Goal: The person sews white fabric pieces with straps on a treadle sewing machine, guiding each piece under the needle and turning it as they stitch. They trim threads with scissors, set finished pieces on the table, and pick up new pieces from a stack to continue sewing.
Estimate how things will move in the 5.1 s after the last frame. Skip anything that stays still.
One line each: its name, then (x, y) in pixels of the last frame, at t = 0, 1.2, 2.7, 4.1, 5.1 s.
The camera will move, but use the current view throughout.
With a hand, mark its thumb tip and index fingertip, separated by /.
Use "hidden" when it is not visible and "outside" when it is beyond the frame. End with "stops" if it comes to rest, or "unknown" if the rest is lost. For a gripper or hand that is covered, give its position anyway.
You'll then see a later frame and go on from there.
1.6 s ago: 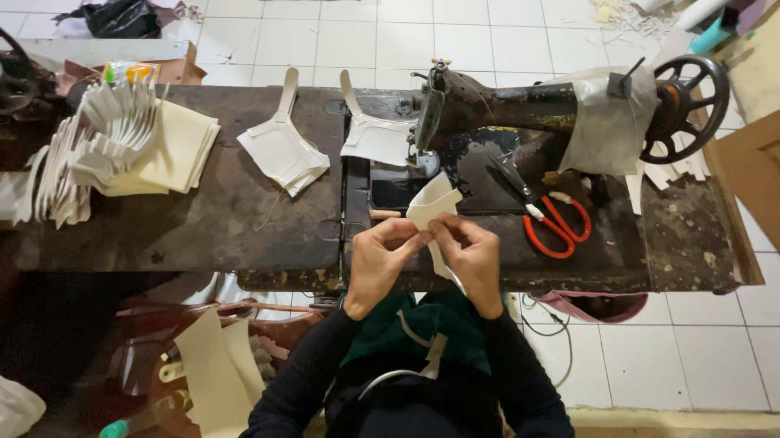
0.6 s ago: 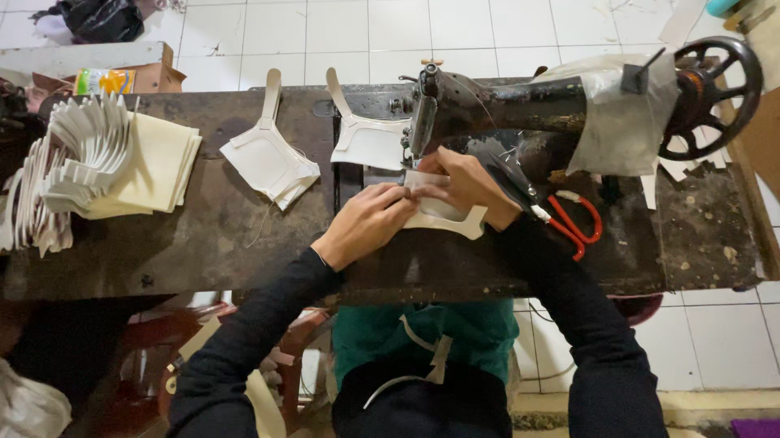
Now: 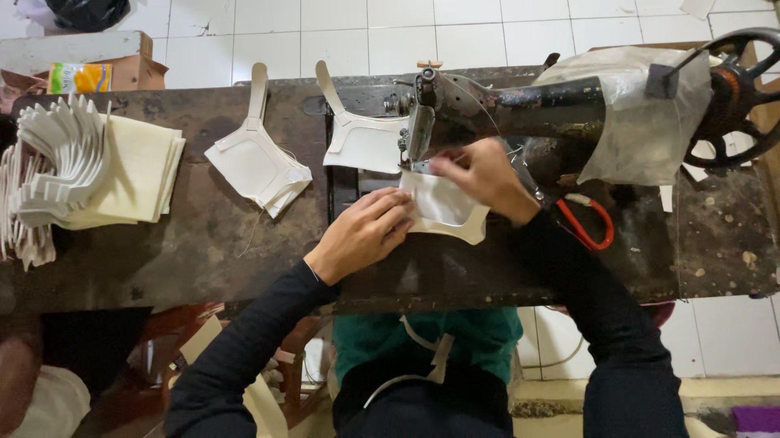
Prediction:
white fabric piece with curved beige trim: (441, 207) (448, 201) (444, 191) (423, 184) (423, 184)
white fabric piece with long strap: (362, 139) (362, 139) (362, 139) (345, 102) (373, 124)
red-handled scissors: (573, 213) (573, 213) (573, 213) (483, 192) (505, 200)
left hand: (408, 227)/(407, 214) (410, 219)/(408, 198) (413, 200)/(401, 184) (401, 106)/(403, 87) (375, 109)/(357, 80)
right hand: (439, 169)/(441, 160) (434, 128)/(449, 72) (444, 134)/(445, 117) (461, 209)/(498, 189) (487, 203)/(514, 179)

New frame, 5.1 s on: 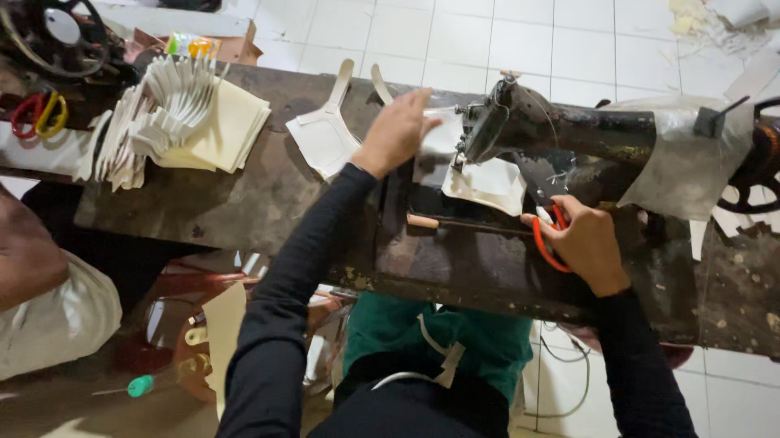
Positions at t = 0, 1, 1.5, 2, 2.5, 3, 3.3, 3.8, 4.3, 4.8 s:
white fabric piece with curved beige trim: (485, 184) (485, 184) (485, 184) (485, 184) (485, 184) (485, 184) (503, 171) (504, 177) (507, 178) (512, 178)
white fabric piece with long strap: (436, 130) (421, 118) (444, 108) (449, 109) (350, 141) (326, 137) stops
red-handled scissors: (544, 219) (540, 240) (531, 191) (517, 192) (547, 222) (572, 236) (600, 236) stops
left hand: (441, 118)/(432, 90) (425, 108)/(417, 95) (457, 92)/(458, 75) (462, 88)/(468, 71) (362, 123)/(365, 117) (356, 152)/(375, 132) (474, 211)/(473, 193) (437, 226)/(467, 192) (442, 219)/(466, 189) (458, 201)/(464, 187)
right hand: (526, 218)/(555, 202) (523, 249)/(546, 231) (509, 201)/(534, 178) (499, 206)/(525, 192) (532, 221)/(560, 201) (563, 246)/(594, 219) (546, 229)/(567, 202) (501, 142)/(521, 92) (502, 149)/(519, 102) (583, 187)/(574, 170)

